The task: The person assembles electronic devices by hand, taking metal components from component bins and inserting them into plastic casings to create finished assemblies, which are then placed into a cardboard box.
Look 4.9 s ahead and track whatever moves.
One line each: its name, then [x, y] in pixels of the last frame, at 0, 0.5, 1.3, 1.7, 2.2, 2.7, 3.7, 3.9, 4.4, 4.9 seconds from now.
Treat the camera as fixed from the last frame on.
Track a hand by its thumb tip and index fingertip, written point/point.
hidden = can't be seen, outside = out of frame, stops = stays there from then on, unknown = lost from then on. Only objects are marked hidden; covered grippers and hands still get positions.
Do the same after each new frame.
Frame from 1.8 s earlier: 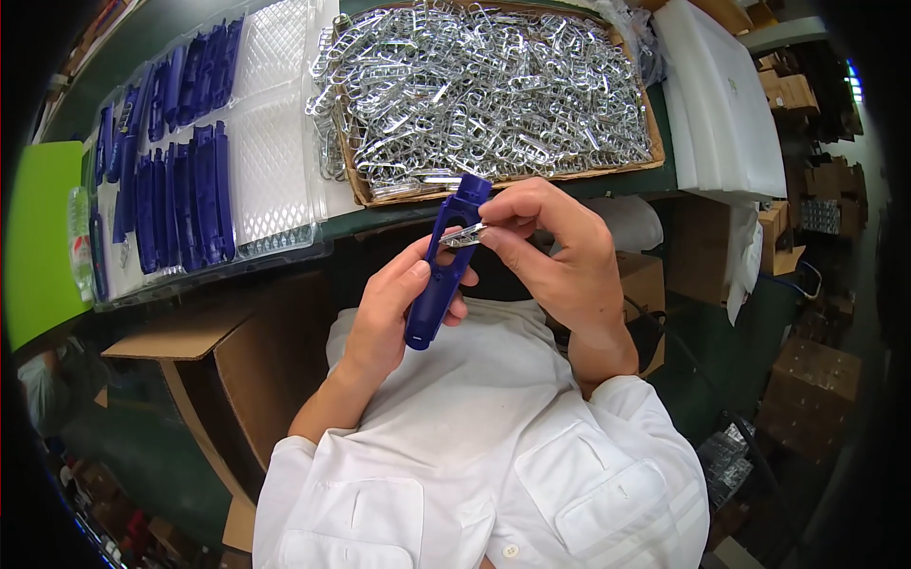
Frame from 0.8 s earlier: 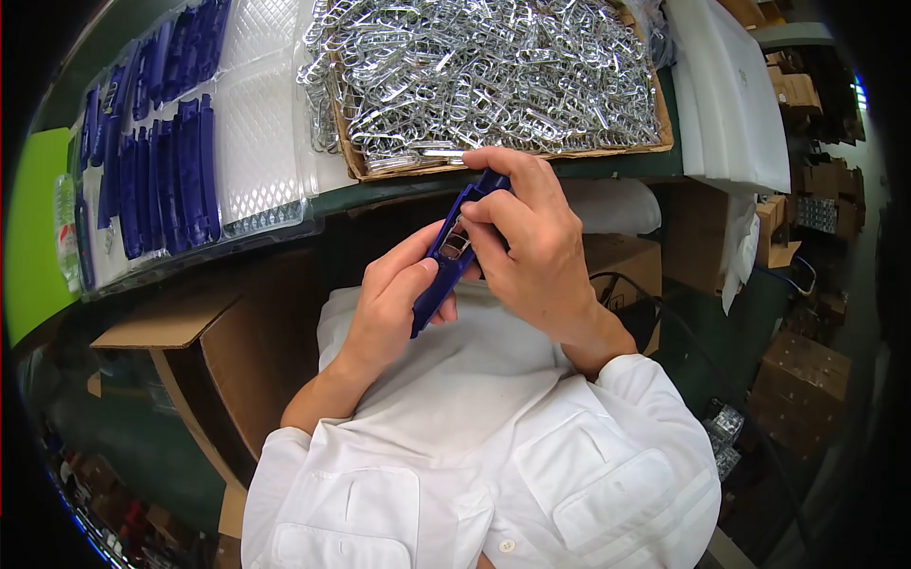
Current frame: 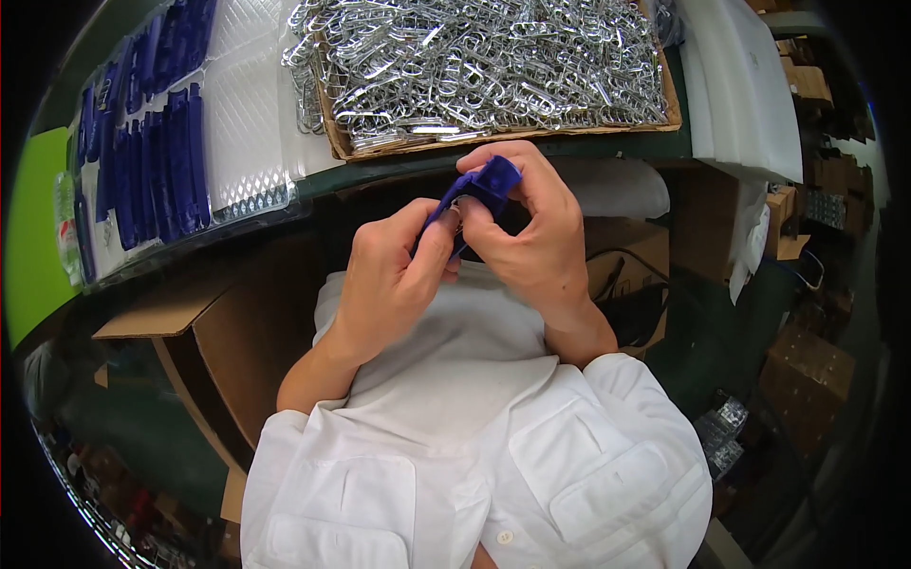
blue plastic casing: [455, 216] [468, 222] [480, 238] [482, 205] outside outside stops
blue plastic casing: hidden hidden hidden hidden hidden hidden hidden hidden [267, 392] [233, 437]
chrome button frame insert: [454, 211] [469, 216] [493, 237] [501, 197] outside outside hidden hidden hidden hidden
left hand: [448, 222]/[458, 225] [448, 235]/[475, 220] [460, 286]/[438, 228] [447, 260]/[438, 195] outside outside [293, 414]/[292, 408] [292, 405]/[287, 402] [276, 390]/[259, 386] [229, 433]/[214, 437]
right hand: [475, 196]/[472, 164] [487, 185]/[486, 149] [558, 249]/[516, 144] [557, 216]/[529, 118] [565, 177]/[557, 136] [563, 184]/[552, 151] [460, 249]/[459, 256] [423, 251]/[425, 250] [373, 272]/[366, 275] [327, 426]/[268, 444]

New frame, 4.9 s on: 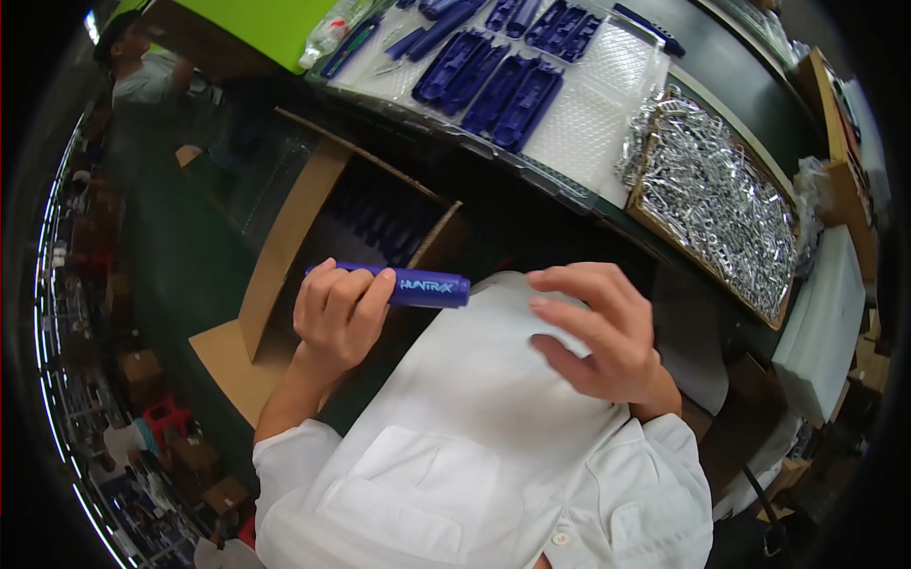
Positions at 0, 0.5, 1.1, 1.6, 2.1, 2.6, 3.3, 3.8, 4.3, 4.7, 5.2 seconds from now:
blue plastic casing: [391, 286] [596, 259] [628, 218] [637, 213] [637, 251] [631, 260] [638, 280] [629, 284] [643, 285] [638, 275] [652, 295]
chrome button frame insert: hidden hidden hidden hidden [746, 238] [690, 275] [647, 277] [636, 281] [640, 285] [637, 273] [662, 295]
left hand: [380, 281]/[386, 268] [556, 289]/[532, 237] [627, 216]/[655, 213] [636, 235]/[629, 205] [634, 274]/[646, 223] [630, 235]/[641, 244] [622, 288]/[641, 272] [618, 289]/[638, 278] [638, 285]/[642, 293] [636, 272]/[634, 280] [632, 310]/[657, 261]
right hand: [538, 334]/[537, 300] [637, 303]/[643, 284] [628, 276]/[608, 301] [715, 227]/[724, 221] [752, 234]/[752, 221] [714, 268]/[721, 255] [676, 272]/[687, 266] [666, 273]/[678, 264] [663, 281]/[677, 265] [657, 272]/[672, 258] [686, 321]/[715, 259]

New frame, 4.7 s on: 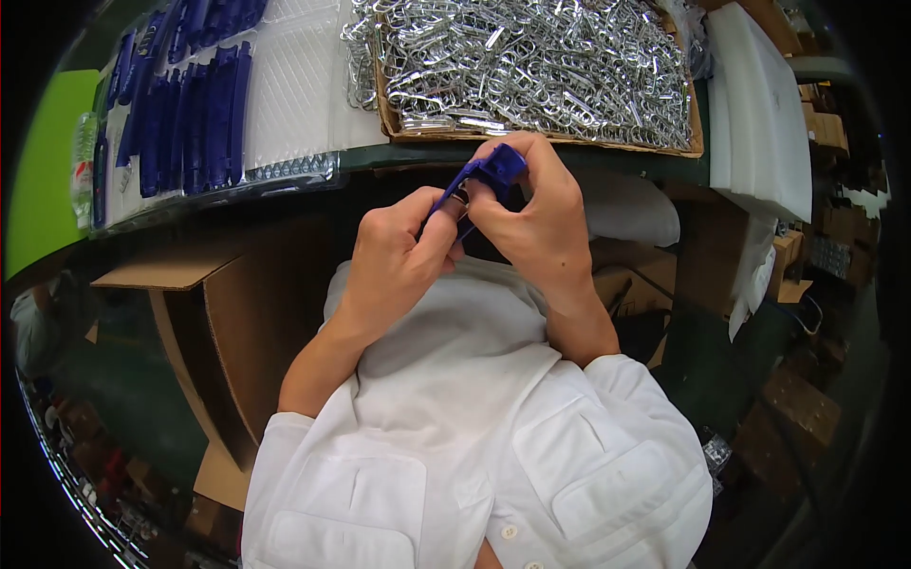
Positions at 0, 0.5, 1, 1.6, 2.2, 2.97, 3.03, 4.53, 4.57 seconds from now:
blue plastic casing: [463, 199] [478, 232] [482, 222] [489, 200] outside outside stops
chrome button frame insert: [458, 199] [489, 226] [513, 216] [527, 190] outside outside outside hidden hidden
left hand: [447, 207]/[456, 214] [453, 275]/[434, 206] [436, 274]/[418, 211] [433, 246]/[417, 181] outside outside outside [287, 403]/[282, 404] [288, 400]/[282, 401]
right hand: [479, 186]/[488, 159] [538, 254]/[538, 137] [554, 235]/[564, 130] [565, 215]/[577, 122] [609, 185]/[611, 140] [608, 184]/[610, 156] [605, 184]/[606, 156] [483, 216]/[474, 205] [475, 215]/[466, 203]

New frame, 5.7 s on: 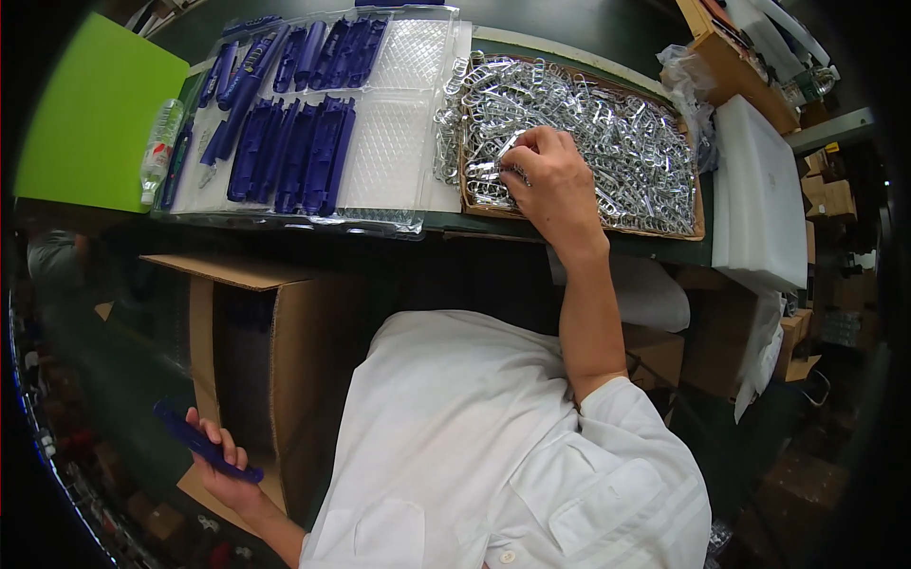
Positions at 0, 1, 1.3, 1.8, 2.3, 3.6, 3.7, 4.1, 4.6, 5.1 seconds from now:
blue plastic casing: [206, 442] [461, 298] [471, 295] [489, 296] [487, 289] [507, 298] [505, 299] [505, 303] [505, 290] [508, 290]
chrome button frame insert: hidden hidden [584, 191] [495, 284] [488, 284] [511, 292] [507, 283] [518, 298] [529, 281] [528, 285]
left hand: [199, 436]/[202, 407] [441, 275]/[478, 269] [458, 312]/[485, 268] [470, 318]/[496, 276] [470, 312]/[496, 276] [481, 324]/[499, 296] [482, 329]/[491, 283] [474, 325]/[474, 280] [456, 321]/[453, 272] [455, 314]/[455, 268]
right hand: [511, 171]/[511, 158] [587, 163]/[593, 133] [600, 187]/[598, 161] [517, 273]/[523, 264] [511, 270]/[520, 265] [526, 280]/[528, 244] [536, 297]/[533, 242] [540, 313]/[538, 245] [553, 294]/[552, 236] [547, 305]/[555, 243]

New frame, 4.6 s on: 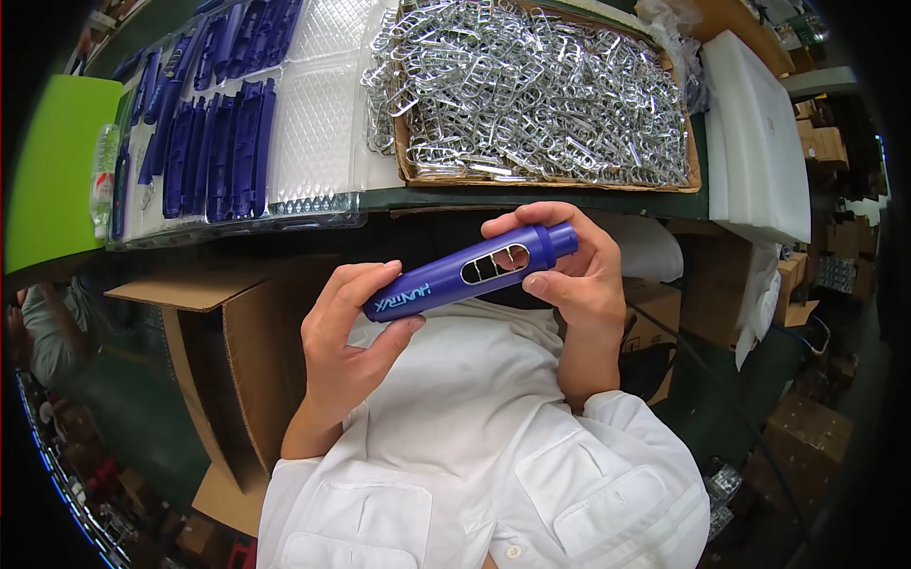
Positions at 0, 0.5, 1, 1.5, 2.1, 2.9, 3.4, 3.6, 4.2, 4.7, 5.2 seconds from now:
blue plastic casing: [470, 272] [474, 271] [485, 254] [469, 61] outside stops
blue plastic casing: hidden hidden hidden hidden hidden hidden hidden hidden [250, 430] [315, 378] [516, 270]
chrome button frame insert: [494, 265] [493, 268] [519, 250] [508, 42] outside hidden hidden hidden hidden hidden hidden
chrome button frame insert: hidden hidden hidden hidden hidden hidden hidden hidden hidden [590, 152] [579, 239]
left hand: [415, 318]/[399, 264] [414, 308]/[402, 257] [418, 296]/[402, 240] [383, 100]/[363, 43] outside [183, 394]/[192, 394] [301, 425]/[291, 416] [297, 434]/[284, 428] [259, 431]/[242, 425] [299, 412]/[308, 343] [492, 267]/[523, 243]
right hand: [525, 281]/[519, 205] [519, 293]/[523, 214] [543, 275]/[550, 199] [625, 219]/[618, 162] [630, 219]/[634, 191] [546, 86]/[545, 73] [594, 70]/[600, 67] [597, 67]/[600, 59] [566, 102]/[561, 80] [599, 150]/[600, 127] [605, 214]/[606, 205]

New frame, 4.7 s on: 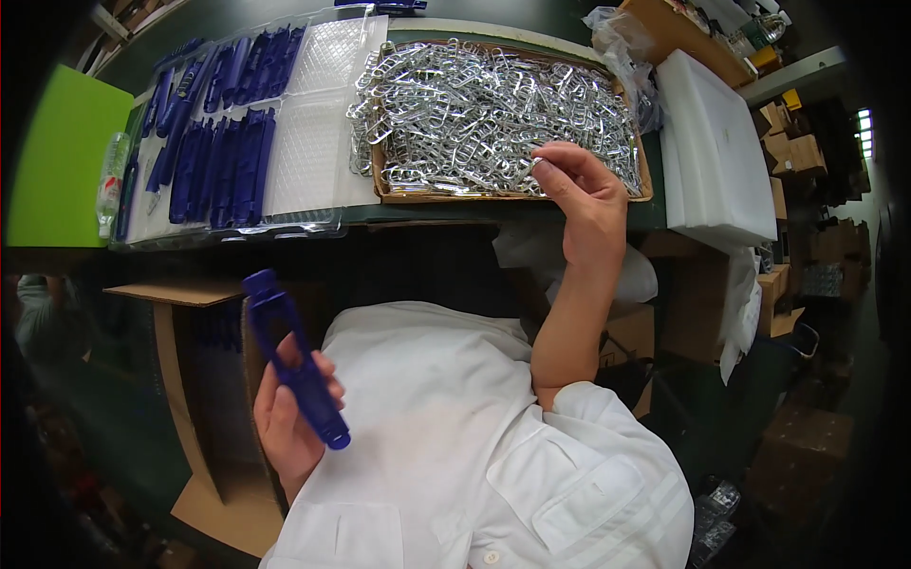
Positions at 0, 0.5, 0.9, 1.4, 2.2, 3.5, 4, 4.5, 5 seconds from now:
blue plastic casing: [296, 360] [471, 271] [478, 275] [458, 265] [462, 257] [479, 258] [500, 214] [523, 204] [535, 198]
chrome button frame insert: [530, 168] [522, 240] [487, 266] [455, 263] [461, 253] [509, 260] [529, 211] [545, 203] [568, 201]
left hand: [279, 386]/[292, 331] [447, 264]/[479, 251] [455, 305]/[480, 264] [440, 295]/[460, 263] [451, 266]/[459, 280] [416, 292]/[403, 229] [428, 248]/[417, 187] [451, 227]/[445, 171] [476, 208]/[478, 148]
right hand: [537, 165]/[538, 146] [543, 217]/[545, 211] [509, 253]/[520, 245] [479, 246]/[492, 236] [475, 247]/[478, 226] [532, 289]/[544, 222] [550, 242]/[560, 179] [563, 232]/[574, 178] [574, 235]/[585, 177]

